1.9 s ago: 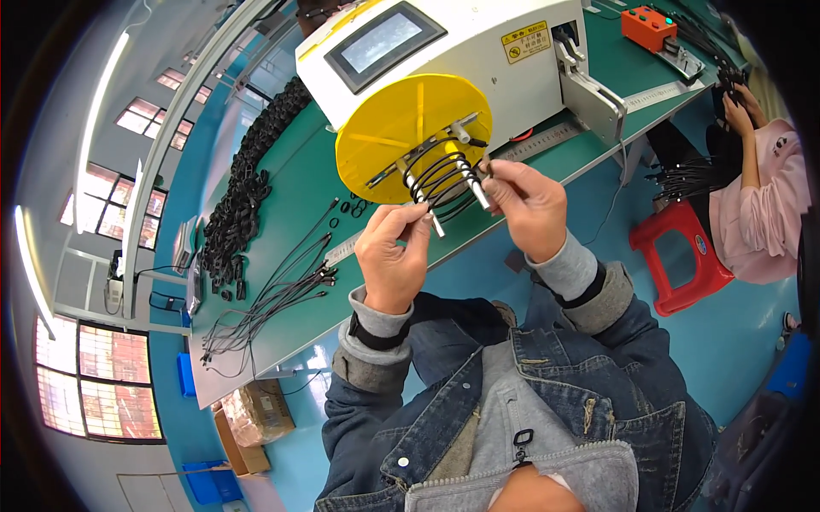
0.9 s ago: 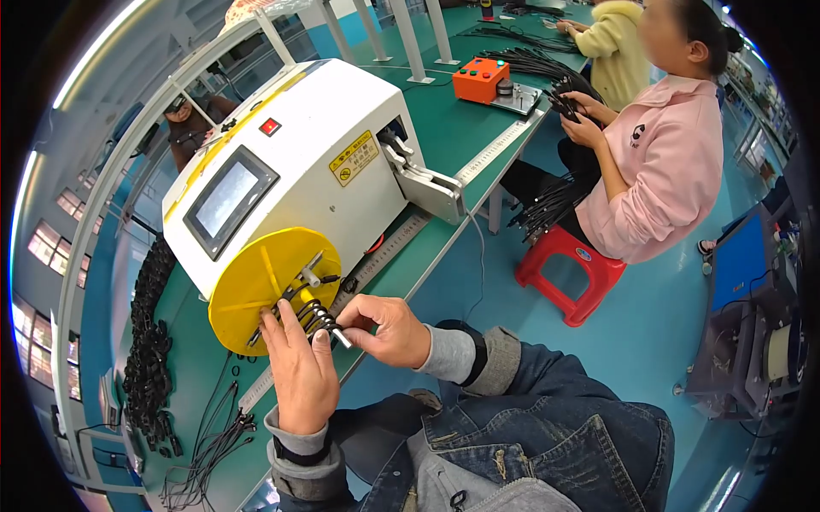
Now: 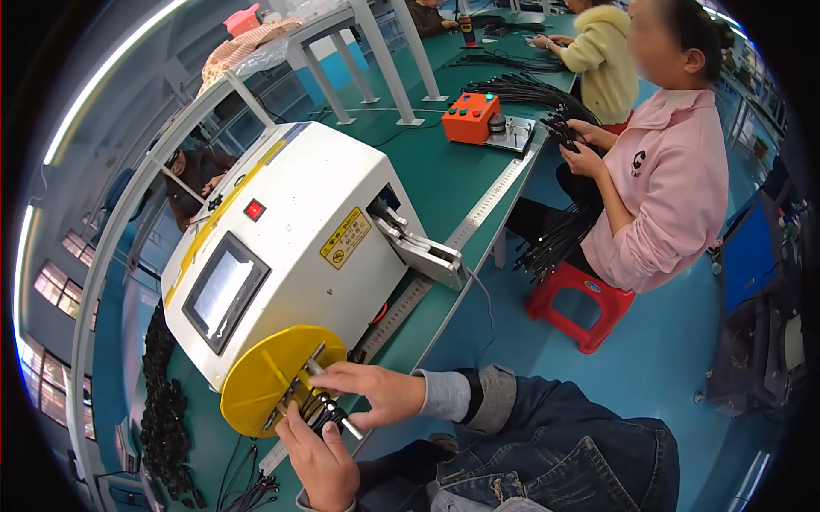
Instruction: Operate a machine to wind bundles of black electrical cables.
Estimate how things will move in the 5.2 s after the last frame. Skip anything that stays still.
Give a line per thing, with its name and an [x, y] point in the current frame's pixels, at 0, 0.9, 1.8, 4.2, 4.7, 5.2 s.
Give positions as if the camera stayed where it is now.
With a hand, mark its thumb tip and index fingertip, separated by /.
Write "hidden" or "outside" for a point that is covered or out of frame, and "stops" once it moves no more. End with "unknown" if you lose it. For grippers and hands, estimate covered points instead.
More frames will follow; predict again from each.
black cable: [325, 412] [333, 423] [331, 412] [402, 446] stops
left hand: [326, 427]/[296, 407] [330, 428]/[323, 418] [335, 423]/[324, 416] [407, 452]/[400, 457] [407, 452]/[399, 457] unknown
right hand: [347, 421]/[313, 380] [334, 429]/[338, 406] [333, 419]/[341, 398] [405, 448]/[412, 433] [407, 448]/[413, 434] unknown

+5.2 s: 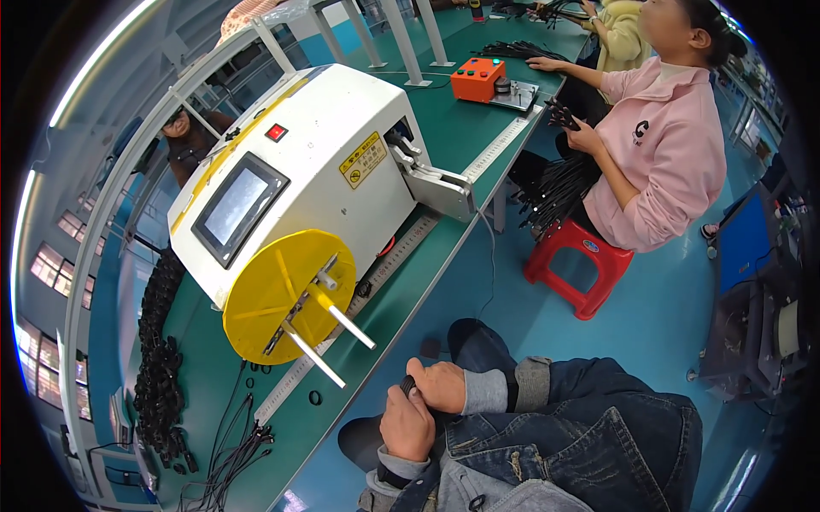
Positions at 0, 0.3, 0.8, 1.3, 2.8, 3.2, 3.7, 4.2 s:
black cable: [408, 385] [409, 385] [409, 384] [410, 385] [384, 372] [496, 244] [464, 334] [427, 390]

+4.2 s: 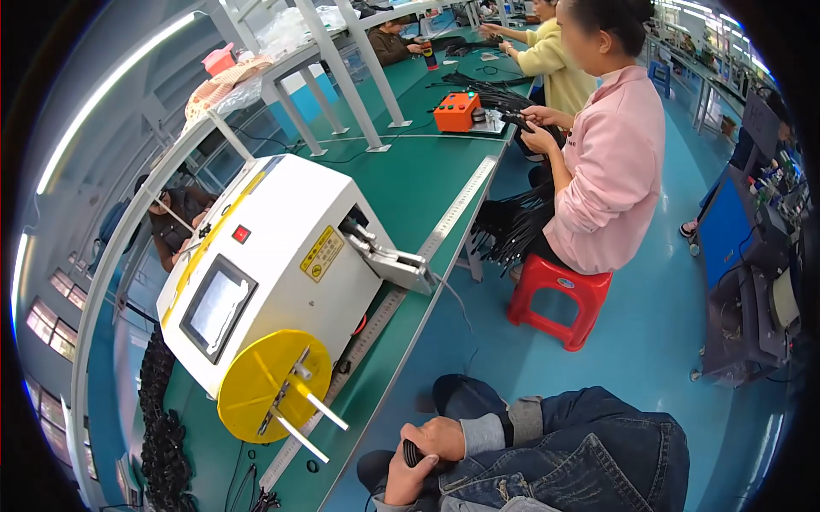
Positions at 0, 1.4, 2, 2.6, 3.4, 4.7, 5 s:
black cable: [411, 453] [397, 488] [396, 492] [374, 488] [305, 454] [311, 449] [307, 445]
black rubber band: [313, 466] [313, 466] [313, 466] [313, 466] [327, 446] [341, 441] [341, 442]
left hand: [432, 455]/[419, 443] [379, 469]/[413, 475] [388, 483]/[412, 480] [387, 477]/[390, 482] [316, 442]/[312, 445] [325, 438]/[327, 443] [328, 435]/[322, 435]
right hand: [415, 452]/[409, 437] [396, 473]/[391, 463] [395, 477]/[393, 470] [331, 461]/[323, 458] [326, 443]/[329, 439] [351, 438]/[347, 440] [346, 436]/[339, 440]

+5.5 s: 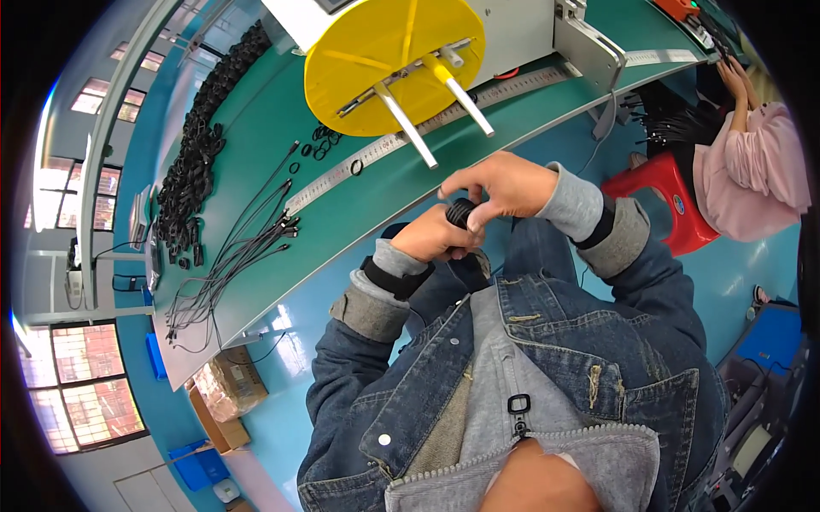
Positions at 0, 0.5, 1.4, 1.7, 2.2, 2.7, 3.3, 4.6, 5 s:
black cable: [460, 215] [437, 210] [484, 226] [465, 250] [471, 256] hidden hidden hidden hidden
black cable: hidden hidden hidden hidden hidden hidden [254, 247] [429, 87] [415, 80]
left hand: [473, 241]/[475, 230] [423, 203]/[464, 183] [505, 250]/[494, 217] [470, 249]/[478, 233] [491, 252]/[484, 226] [469, 253]/[470, 250] [266, 244]/[262, 235] [408, 104]/[403, 94] [394, 98]/[390, 90]
right hand: [471, 215]/[449, 193] [477, 186]/[474, 190] [467, 207]/[478, 206] [448, 215]/[463, 222] [439, 226]/[467, 227] [440, 247]/[453, 238] [465, 255]/[473, 257] [480, 95]/[476, 72] [472, 84]/[470, 70]

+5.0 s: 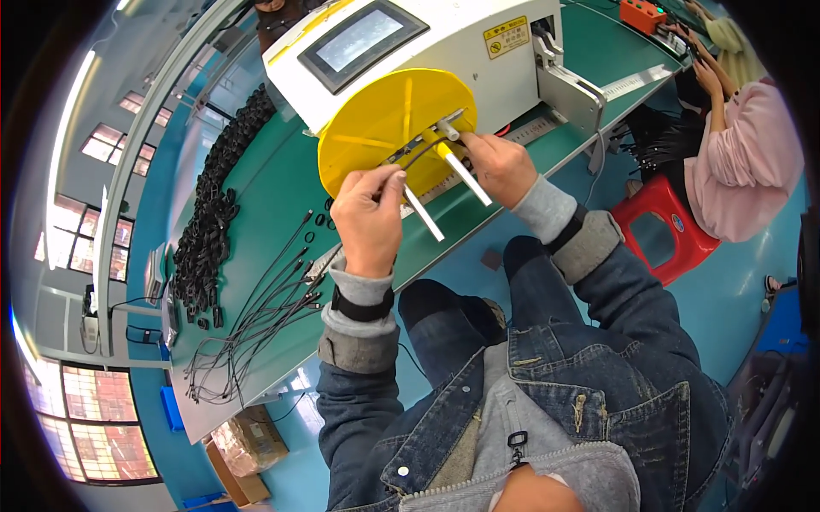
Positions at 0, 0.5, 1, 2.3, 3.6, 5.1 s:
black cable: [416, 156] [413, 157] [419, 173] [440, 172] [454, 177] [500, 277]
left hand: [400, 177]/[395, 170] [388, 186]/[383, 180] [385, 219]/[375, 206] [434, 199]/[390, 155] [441, 192]/[436, 181] [499, 296]/[471, 251]
right hand: [468, 153]/[465, 140] [509, 189]/[512, 187] [514, 235]/[516, 234] [456, 195]/[452, 128] [450, 185]/[460, 165] [489, 272]/[496, 249]

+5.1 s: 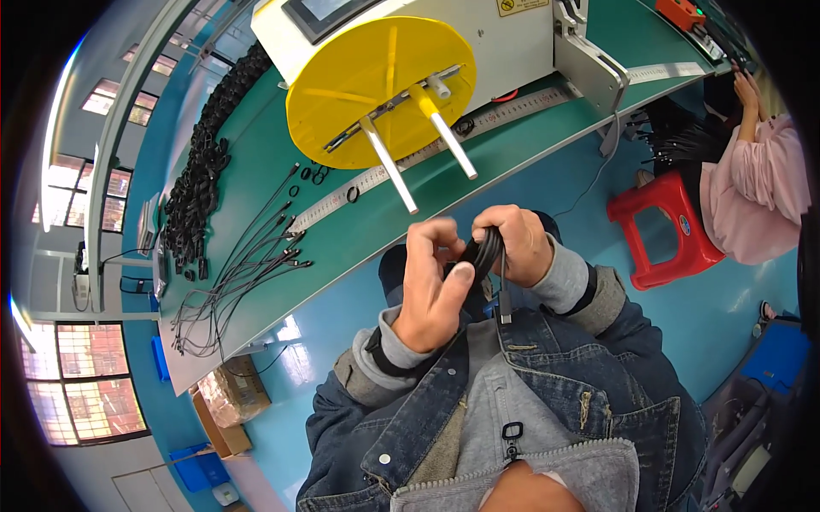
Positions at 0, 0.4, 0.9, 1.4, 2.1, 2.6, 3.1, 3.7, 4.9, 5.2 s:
black cable: [483, 253] [469, 244] [460, 263] [453, 241] [429, 160] [406, 177] [392, 180] [362, 195] [393, 246] [388, 266]
black rubber band: [464, 125] [464, 125] [464, 125] [467, 126] [467, 149] hidden hidden hidden [423, 223] [397, 260]
left hand: [479, 275]/[454, 221] [501, 281]/[481, 262] [473, 287]/[469, 286] [474, 258]/[474, 249] [455, 152]/[453, 155] [436, 171]/[428, 169] [417, 180]/[412, 177] [386, 189]/[383, 187] [420, 246]/[409, 235] [410, 265]/[400, 252]
right hand: [473, 246]/[482, 222] [469, 241]/[472, 221] [467, 261]/[468, 247] [470, 136]/[476, 127] [470, 159]/[472, 155] [464, 176]/[462, 174] [453, 156]/[452, 149] [463, 161]/[459, 156] [428, 241]/[424, 243] [417, 277]/[405, 275]

